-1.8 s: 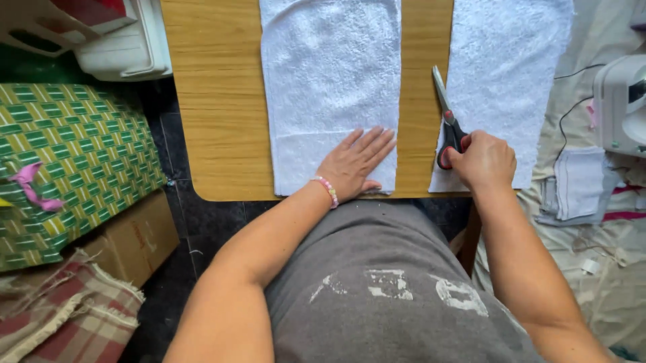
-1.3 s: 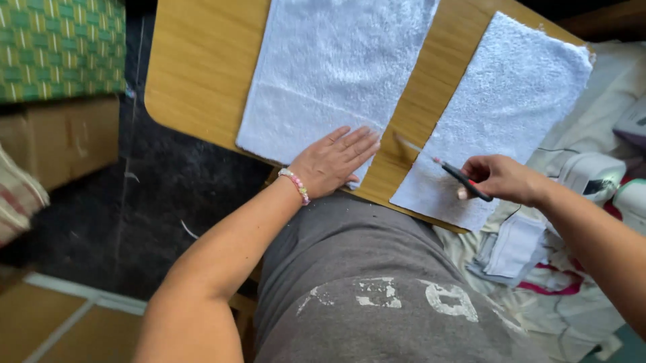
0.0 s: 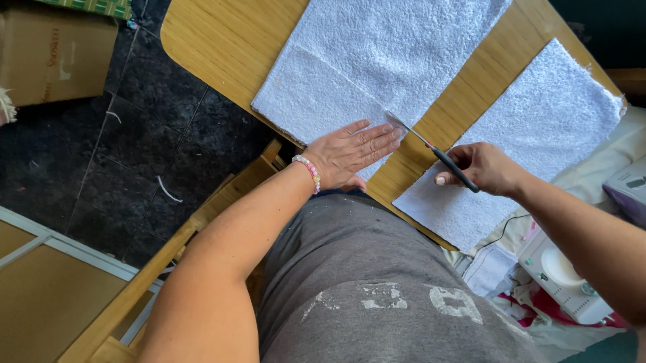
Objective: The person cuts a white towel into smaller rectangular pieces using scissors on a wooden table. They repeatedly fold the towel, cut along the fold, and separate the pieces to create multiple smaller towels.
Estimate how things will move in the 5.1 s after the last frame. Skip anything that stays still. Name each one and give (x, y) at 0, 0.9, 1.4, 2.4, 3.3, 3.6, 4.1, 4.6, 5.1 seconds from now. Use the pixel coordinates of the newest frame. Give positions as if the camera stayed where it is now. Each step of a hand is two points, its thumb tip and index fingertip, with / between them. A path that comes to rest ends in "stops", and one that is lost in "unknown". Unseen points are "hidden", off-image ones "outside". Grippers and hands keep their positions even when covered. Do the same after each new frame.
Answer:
red and black scissors: (434, 149) (427, 139) (424, 136) (439, 147) (516, 151) (537, 129) stops
small white towel strip: (321, 109) (321, 109) (321, 109) (321, 109) (321, 109) (321, 109) (334, 113) (481, 183) (464, 171)
left hand: (365, 192)/(398, 144) (365, 191)/(398, 145) (365, 191)/(400, 145) (366, 190)/(399, 145) (305, 82)/(301, 41) (295, 76)/(278, 54) (300, 83)/(296, 76) (316, 55)/(315, 20) (300, 48)/(287, 30)
right hand: (431, 182)/(452, 180) (428, 180)/(451, 176) (423, 177)/(448, 172) (440, 188)/(462, 183) (483, 186)/(515, 168) (427, 160)/(441, 142) (380, 141)/(385, 131) (505, 191)/(520, 183) (399, 148)/(407, 135)

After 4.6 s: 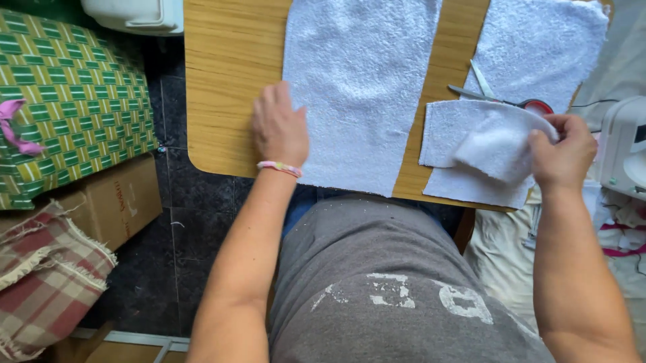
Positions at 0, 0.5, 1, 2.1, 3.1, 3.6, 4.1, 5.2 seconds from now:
small white towel strip: (502, 141) (474, 145) (474, 145) (474, 145) (474, 145) (474, 145) (474, 145) (497, 181)
small white towel strip: (449, 136) hidden hidden hidden (459, 145) stops
large white towel piece: (355, 89) (357, 85) (304, 82) (432, 62) (448, 70) stops
white towel with rounded corner: hidden hidden hidden (312, 119) (285, 98) (297, 59) (289, 54) (289, 54)
left hand: (307, 110)/(294, 87) (292, 111)/(277, 104) (224, 96)/(216, 96) (250, 103)/(250, 104) (241, 104)/(228, 60) (296, 89)/(260, 27) (301, 144)/(286, 79) (427, 159)/(449, 170)
right hand: (535, 133)/(546, 119) (412, 144)/(414, 131) (410, 128)/(418, 121) (509, 73)/(509, 59) (354, 47)/(345, 32) (308, 172)/(305, 140) (515, 142)/(545, 127) (531, 217)/(551, 174)

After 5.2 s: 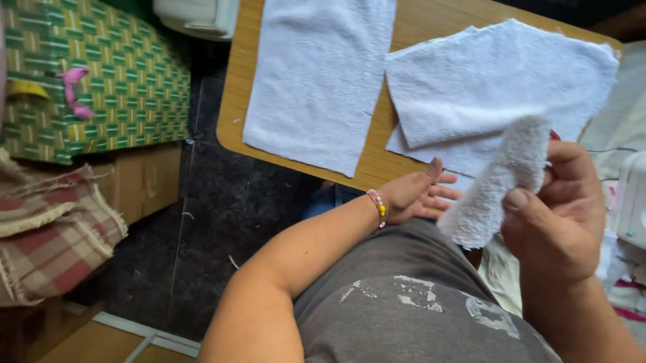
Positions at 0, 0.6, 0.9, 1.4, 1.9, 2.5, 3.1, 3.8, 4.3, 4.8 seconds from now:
small white towel strip: (497, 182) (338, 142) (324, 137) (318, 132) (317, 134) (324, 133) (314, 133) (310, 133) (308, 134) (299, 130)
left hand: (434, 159)/(456, 181) (282, 139)/(277, 119) (266, 140)/(260, 127) (252, 117)/(252, 117) (257, 123)/(252, 121) (256, 124)/(254, 124) (247, 119)/(246, 122) (248, 121)/(245, 123) (248, 122)/(244, 123) (313, 133)/(327, 124)
right hand: (519, 196)/(541, 159) (366, 155)/(378, 137) (351, 155)/(368, 141) (356, 143)/(372, 131) (354, 147)/(373, 135) (356, 149)/(376, 134) (347, 154)/(369, 136) (351, 153)/(368, 136) (353, 153)/(368, 137) (487, 138)/(487, 137)

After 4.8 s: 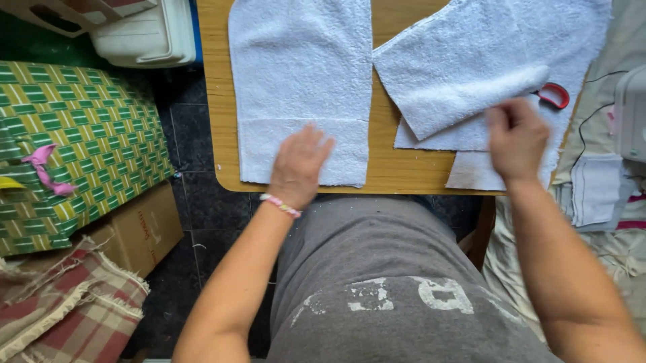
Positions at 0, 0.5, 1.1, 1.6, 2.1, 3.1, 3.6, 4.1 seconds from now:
red and black scissors: (547, 96) (540, 102) (558, 92) (535, 133) (431, 125) (427, 131) (396, 125) (383, 125)
left hand: (315, 152)/(328, 139) (365, 181)/(367, 126) (364, 176)/(363, 126) (363, 178)/(365, 132) (355, 184)/(353, 139) stops
right hand: (494, 110)/(493, 108) (545, 106)/(553, 89) (629, 101)/(617, 101) (563, 162)/(538, 148) (453, 142)/(449, 148) (454, 153)/(465, 149) (417, 152)/(431, 137) (399, 152)/(411, 138)

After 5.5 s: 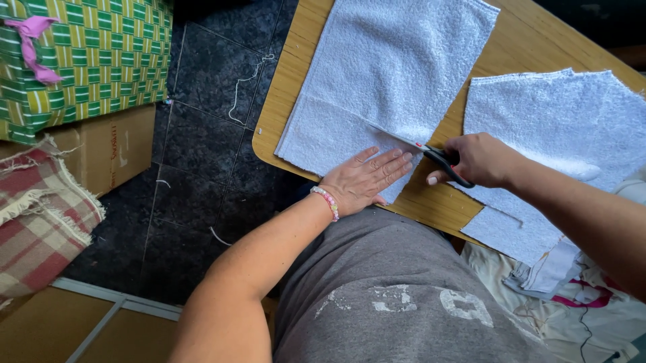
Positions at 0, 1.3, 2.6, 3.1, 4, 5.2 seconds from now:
red and black scissors: (422, 147) (404, 139) (377, 128) (368, 125) (362, 120) (341, 112)
left hand: (386, 203)/(410, 166) (388, 205)/(408, 166) (331, 163)/(324, 117) stops
right hand: (425, 184)/(451, 173) (404, 179)/(431, 168) (378, 167)/(406, 157) (369, 164)/(395, 153) (364, 156)/(395, 149) (346, 149)/(377, 139)

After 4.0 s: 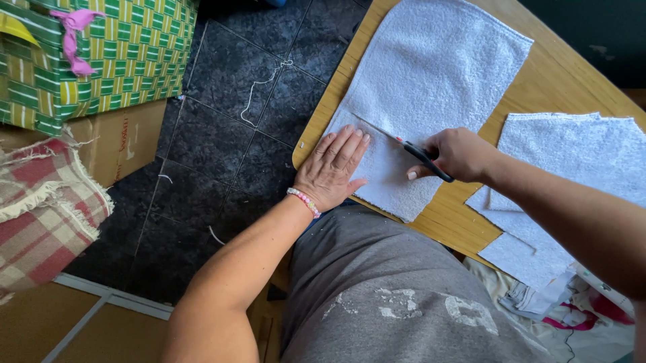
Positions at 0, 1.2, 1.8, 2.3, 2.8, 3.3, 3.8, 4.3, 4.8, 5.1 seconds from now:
red and black scissors: (403, 142) (384, 134) (376, 129) (371, 126) (479, 129) (583, 187) (589, 190) stops
small white towel strip: (384, 169) (384, 169) (384, 169) (384, 169) (384, 169) (384, 169) (387, 185) (446, 251) (419, 153) (414, 149)
white towel with rounded corner: (439, 73) (439, 73) (439, 73) (439, 73) (439, 73) (460, 99) (465, 98) (427, 120) (434, 93) (434, 93)
left hand: (367, 178)/(368, 139) (364, 179)/(369, 140) (364, 180)/(368, 142) (366, 179)/(368, 142) (362, 182)/(370, 145) (368, 177)/(378, 140) (341, 180)/(335, 165) (415, 248)/(425, 236) (387, 122)/(376, 105) (364, 115)/(359, 109)
right hand: (404, 178)/(433, 173) (388, 170)/(418, 163) (377, 166)/(407, 158) (377, 163)/(405, 157) (468, 161)/(512, 160) (552, 215)/(592, 223) (537, 192)/(557, 177) (417, 199)/(413, 152) (451, 177)/(457, 160) (457, 172)/(464, 165)

